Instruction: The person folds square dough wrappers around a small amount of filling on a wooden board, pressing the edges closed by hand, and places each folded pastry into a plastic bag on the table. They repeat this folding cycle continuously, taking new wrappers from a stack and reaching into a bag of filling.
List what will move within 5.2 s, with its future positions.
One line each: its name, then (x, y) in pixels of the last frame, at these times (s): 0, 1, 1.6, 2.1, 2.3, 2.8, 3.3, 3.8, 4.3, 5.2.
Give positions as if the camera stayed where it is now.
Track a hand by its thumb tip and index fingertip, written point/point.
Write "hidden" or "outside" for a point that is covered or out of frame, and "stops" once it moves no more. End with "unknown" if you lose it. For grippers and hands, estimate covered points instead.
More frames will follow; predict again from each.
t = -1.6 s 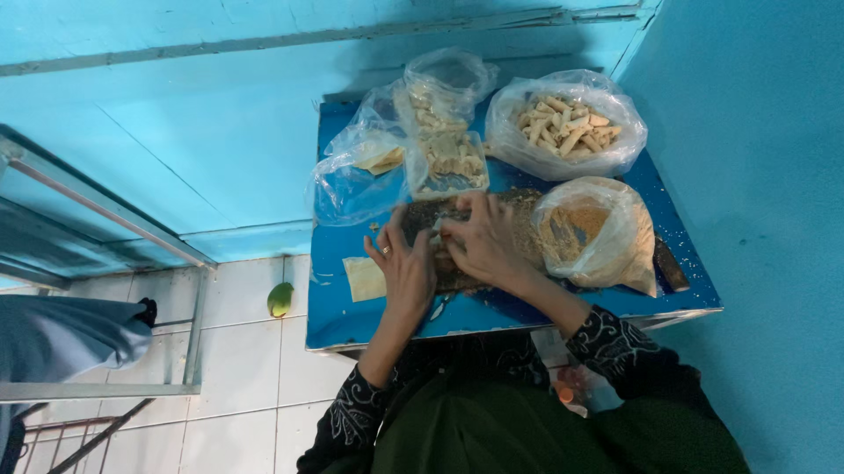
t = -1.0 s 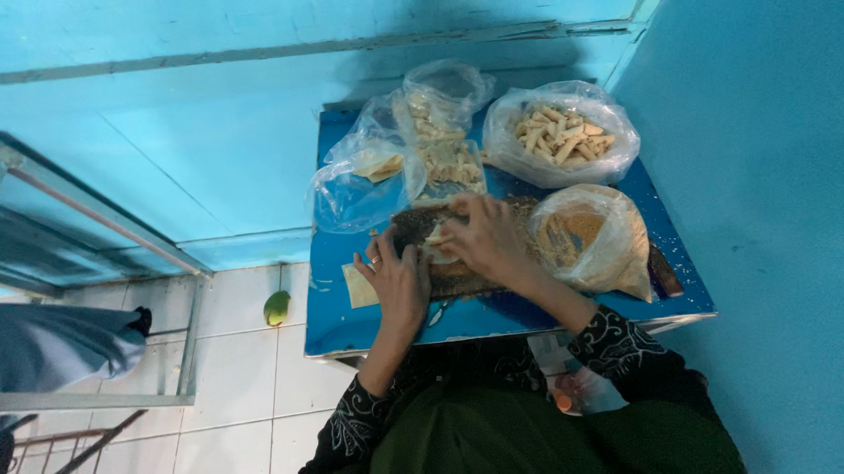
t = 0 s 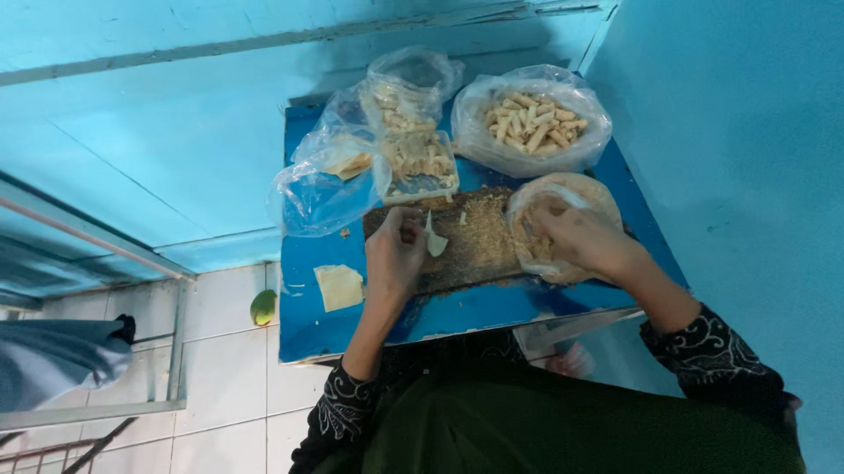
square dough wrapper: (434, 240) (416, 251) (423, 255) (417, 253) (417, 254) (415, 250) (415, 253) (417, 258) (415, 255) (414, 250)
left hand: (421, 231)/(415, 216) (394, 273)/(393, 261) (412, 264)/(404, 258) (414, 266)/(410, 263) (406, 279)/(410, 269) (410, 264)/(401, 259) (408, 269)/(402, 261) (409, 276)/(406, 267) (409, 265)/(405, 256) (406, 262)/(407, 257)
right hand: (556, 242)/(547, 227) (420, 273)/(412, 261) (441, 253)/(451, 246) (432, 265)/(429, 256) (432, 270)/(426, 259) (423, 259)/(434, 250) (427, 266)/(432, 255) (427, 266)/(432, 258) (426, 262)/(427, 253) (420, 249)/(425, 242)

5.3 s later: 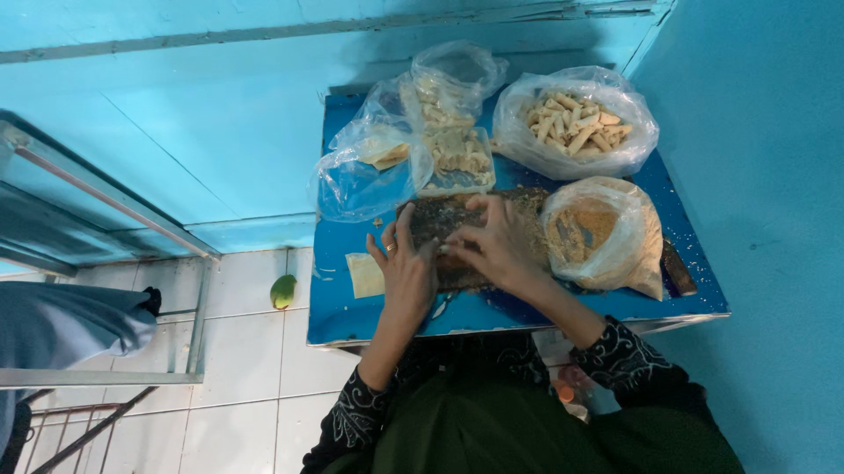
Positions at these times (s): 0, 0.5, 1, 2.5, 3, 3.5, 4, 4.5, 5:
small stack of dough wrappers: (365, 275) (365, 275) (365, 275) (407, 258) (489, 225) (436, 240) (462, 235) (434, 242) (443, 239)
left hand: (429, 259)/(433, 252) (445, 259)/(439, 238) (432, 252)/(428, 247) (395, 242)/(387, 237) (384, 245)/(372, 228) (428, 240)/(426, 248) (426, 243)/(430, 233) (425, 243)/(429, 246) (449, 254)/(437, 250)
right hand: (455, 252)/(456, 241) (463, 246)/(460, 250) (443, 263)/(443, 249) (495, 228)/(492, 189) (494, 226)/(491, 192) (463, 242)/(468, 207) (483, 231)/(477, 220) (458, 268)/(465, 242) (462, 255)/(455, 247)

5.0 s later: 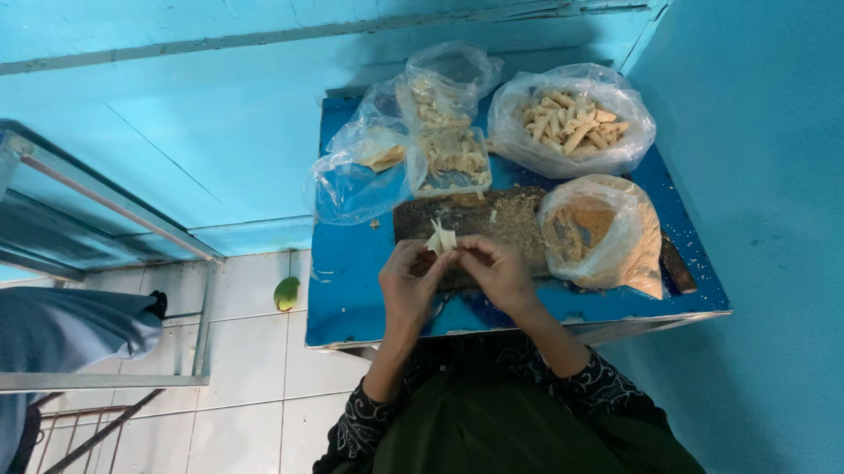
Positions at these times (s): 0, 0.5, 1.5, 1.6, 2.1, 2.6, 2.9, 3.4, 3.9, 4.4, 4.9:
small stack of dough wrappers: (440, 240) (401, 245) (411, 257) (386, 261) (395, 263) (444, 264) stops
square dough wrapper: hidden (483, 218) (456, 240) (469, 226) (445, 249) hidden hidden hidden hidden hidden hidden
left hand: (447, 255)/(435, 251) (391, 249)/(396, 249) (399, 260)/(401, 263) (380, 260)/(381, 261) (387, 257)/(382, 264) (433, 273)/(417, 255) (435, 277)/(431, 268) (436, 282)/(438, 263) (440, 287)/(443, 262) stops
right hand: (460, 255)/(454, 247) (500, 218)/(491, 212) (476, 232)/(475, 229) (484, 221)/(482, 216) (444, 282)/(442, 267) (452, 270)/(453, 228) (454, 263)/(455, 229) (461, 257)/(452, 232) (465, 167)/(434, 142) (461, 174)/(438, 172) (472, 209)/(449, 209)

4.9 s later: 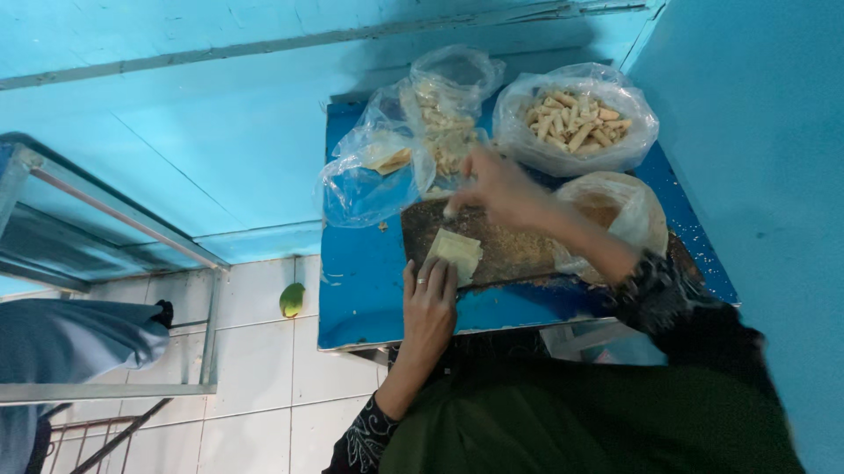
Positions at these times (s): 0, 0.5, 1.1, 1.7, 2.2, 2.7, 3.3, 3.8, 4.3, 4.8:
small pale lump of dough paste: (450, 211) (439, 225) hidden hidden hidden hidden hidden hidden hidden hidden
left hand: (446, 290)/(448, 264) (445, 291)/(448, 264) (445, 288)/(448, 261) (429, 287)/(438, 257) (426, 281)/(416, 274) (431, 278)/(424, 277) (435, 275)/(431, 269) (441, 272)/(437, 263) (437, 287)/(438, 273) (442, 279)/(435, 276)
right hand: (478, 210)/(455, 211) (467, 234)/(440, 223) (471, 188)/(469, 182) (600, 225)/(588, 198) (600, 236)/(580, 197) (516, 233)/(525, 210) (491, 263)/(479, 256) (472, 262)/(470, 253) (458, 274)/(459, 264) (454, 269)/(463, 261)

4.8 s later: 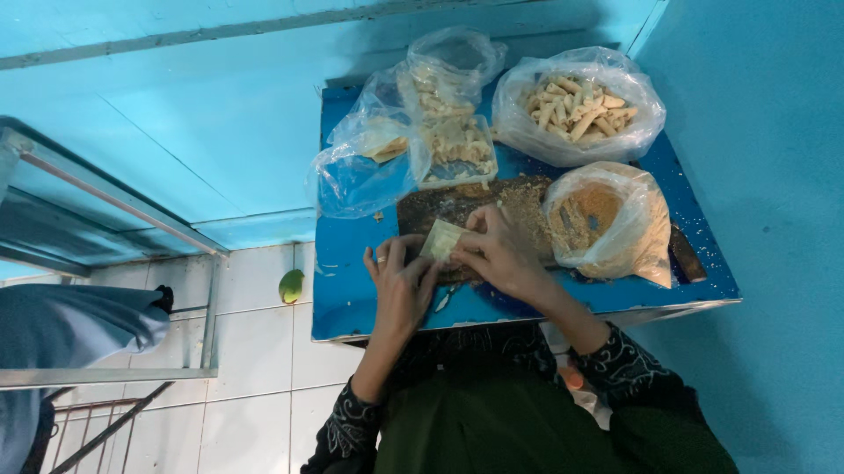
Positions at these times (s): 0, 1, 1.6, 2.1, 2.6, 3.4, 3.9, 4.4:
square dough wrapper: (443, 242) (441, 236) (441, 235) (440, 232) (455, 214) hidden hidden hidden
left hand: (439, 269)/(432, 267) (437, 259)/(432, 255) (439, 258)/(434, 244) (443, 263)/(429, 236) (445, 260)/(427, 238) (424, 268)/(410, 264) (426, 268)/(420, 267) (423, 271)/(410, 251)
right hand: (452, 260)/(460, 252) (447, 258)/(451, 248) (448, 250)/(456, 243) (439, 226)/(446, 216) (459, 220)/(465, 211) (591, 108)/(594, 77) (588, 210)/(594, 200) (591, 232)/(585, 211)

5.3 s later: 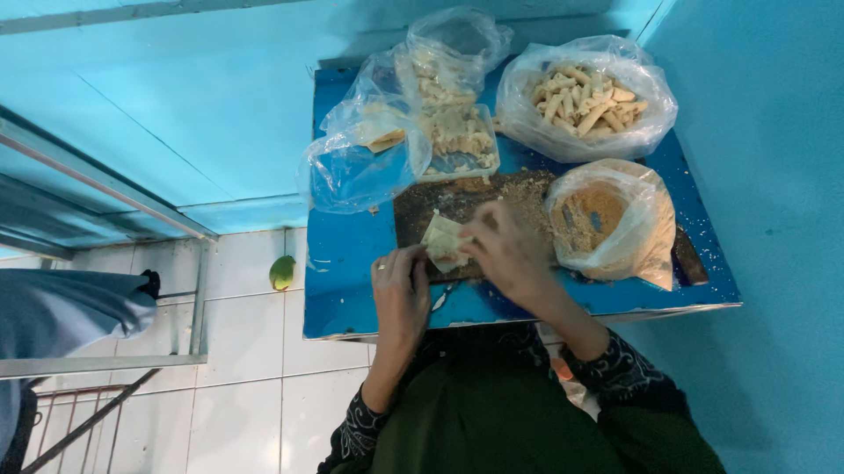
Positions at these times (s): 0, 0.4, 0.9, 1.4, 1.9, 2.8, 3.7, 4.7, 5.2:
square dough wrapper: (444, 240) (445, 238) (444, 237) (441, 236) (440, 236) (437, 228) (433, 223) (517, 156) hidden
left hand: (420, 263)/(423, 250) (435, 261)/(431, 248) (439, 260)/(429, 246) (435, 265)/(431, 257) (431, 261)/(427, 254) (432, 248)/(424, 244) (421, 242)/(420, 225) (425, 246)/(420, 246) (427, 235)/(420, 220)
right hand: (458, 252)/(464, 235) (463, 252)/(471, 244) (461, 255)/(464, 236) (454, 256)/(453, 240) (447, 267)/(446, 254) (444, 247)/(453, 239) (439, 232)/(447, 227) (530, 164)/(537, 155) (589, 88)/(600, 71)

